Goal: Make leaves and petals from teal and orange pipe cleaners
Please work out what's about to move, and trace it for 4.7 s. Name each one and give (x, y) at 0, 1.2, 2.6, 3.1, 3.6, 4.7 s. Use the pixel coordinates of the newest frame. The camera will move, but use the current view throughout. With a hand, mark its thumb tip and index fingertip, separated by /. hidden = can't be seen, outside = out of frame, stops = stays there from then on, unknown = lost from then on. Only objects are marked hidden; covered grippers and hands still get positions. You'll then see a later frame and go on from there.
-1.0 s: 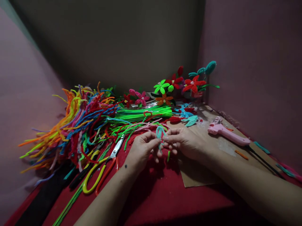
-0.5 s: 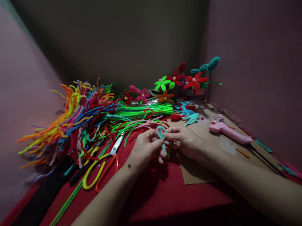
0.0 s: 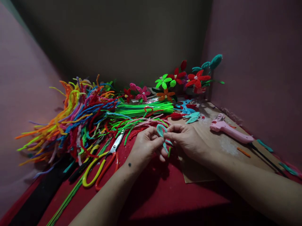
left hand: (170, 136)/(167, 136) (171, 140)/(167, 141) (168, 138)/(166, 139) (164, 132)/(162, 133) (166, 135)/(164, 139) (166, 132)/(163, 141)
right hand: (163, 134)/(168, 136) (166, 131)/(166, 132) (163, 133)/(168, 135) (160, 139)/(165, 144) (160, 140)/(169, 147) (162, 144)/(168, 149)

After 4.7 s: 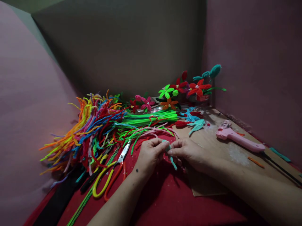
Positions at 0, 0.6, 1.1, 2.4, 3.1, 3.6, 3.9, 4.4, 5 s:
teal pipe cleaner leaf: (167, 147) (172, 136) (170, 140) (166, 148) (168, 152) (168, 147) (167, 145) (168, 148) (167, 152)
left hand: (170, 141)/(168, 150) (172, 144)/(174, 150) (169, 140)/(169, 142) (170, 150)/(168, 153) (169, 144)/(168, 150) (171, 146)/(168, 151) (170, 145)/(167, 151) (169, 151)/(168, 151) (169, 144)/(166, 148)
right hand: (168, 154)/(173, 159) (170, 139)/(176, 144) (168, 145)/(175, 150) (168, 159)/(173, 164) (169, 157)/(174, 160) (170, 155)/(174, 159) (169, 155)/(173, 159) (171, 156)/(175, 160) (169, 157)/(173, 162)

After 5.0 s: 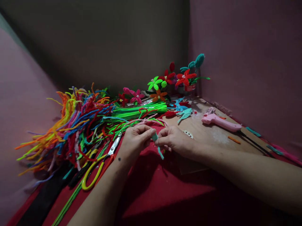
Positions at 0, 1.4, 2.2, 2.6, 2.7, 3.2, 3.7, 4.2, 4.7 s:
teal pipe cleaner leaf: (155, 138) (161, 126) (156, 136) (156, 139) (157, 140) (156, 138) (156, 135) stops
left hand: (156, 130)/(154, 135) (168, 142)/(161, 151) (156, 134)/(156, 136) (155, 134)/(156, 133) (155, 135)/(156, 136) (154, 133)/(154, 135) (155, 130)/(153, 133) (161, 135)/(156, 140) (157, 133)/(155, 136)
right hand: (157, 144)/(161, 147) (160, 129)/(164, 134) (157, 141)/(163, 145) (159, 143)/(164, 146) stops

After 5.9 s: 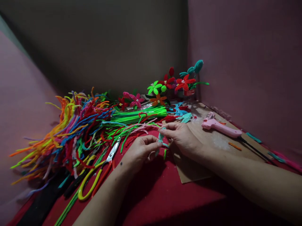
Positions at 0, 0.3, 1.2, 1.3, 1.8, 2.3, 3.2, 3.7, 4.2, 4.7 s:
teal pipe cleaner leaf: (161, 137) (160, 137) (161, 132) (162, 131) (162, 111) (185, 110) (184, 115) stops
long teal pipe cleaner: (127, 175) (127, 175) (127, 175) (127, 175) (127, 175) (127, 175) (127, 175) (127, 175) (138, 155) (143, 138)
left hand: (163, 143)/(159, 148) (163, 141)/(159, 149) (163, 139)/(160, 144) (167, 143)/(163, 147) (157, 121)/(155, 124) (179, 119)/(178, 123) (166, 148)/(169, 150) (165, 152)/(170, 153) (136, 155)/(135, 159) (151, 139)/(146, 146)
right hand: (159, 131)/(162, 135) (160, 134)/(160, 140) (160, 130)/(164, 135) (160, 130)/(163, 135) (149, 153)/(155, 161) (149, 172)/(155, 173) unknown

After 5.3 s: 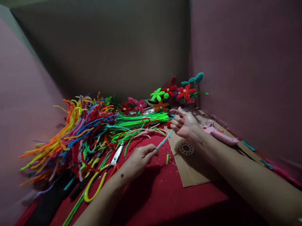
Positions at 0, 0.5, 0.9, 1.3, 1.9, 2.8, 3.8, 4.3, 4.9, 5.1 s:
long teal pipe cleaner: (161, 144) (152, 136) (155, 147) (158, 146) (154, 142) (150, 137) stops
left hand: (158, 151)/(158, 158) (145, 141)/(144, 144) (144, 131)/(145, 134) (160, 134)/(158, 132) (151, 131)/(151, 135) (151, 136)/(151, 137) (150, 134)/(148, 137) (154, 138)/(152, 143) (152, 135)/(150, 141) (152, 135)/(151, 141)
right hand: (178, 107)/(173, 111) (169, 119)/(167, 117) (158, 131)/(155, 134) (155, 142)/(150, 150) (151, 140)/(149, 148) (154, 135)/(152, 146) (153, 146)/(151, 146) (153, 141)/(157, 144) stops

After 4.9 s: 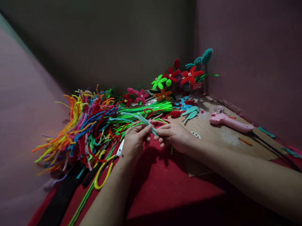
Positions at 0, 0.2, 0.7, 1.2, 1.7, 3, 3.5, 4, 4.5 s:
long teal pipe cleaner: (150, 126) (150, 126) (151, 126) (150, 126) (151, 125) (157, 122) (157, 123) (158, 122) (154, 127)
left hand: (153, 126)/(152, 132) (153, 126)/(153, 132) (155, 127)/(154, 130) (153, 125)/(149, 132) (157, 128)/(154, 133) (164, 136)/(161, 140) (164, 138)/(159, 142) (164, 138)/(159, 143) (156, 130)/(156, 130)
right hand: (155, 132)/(156, 134) (155, 133)/(157, 136) (157, 135)/(157, 139) (156, 135)/(155, 132) (154, 135)/(158, 140) (156, 128)/(158, 131) (156, 130)/(158, 131) (156, 128)/(159, 131) (155, 134)/(160, 138)

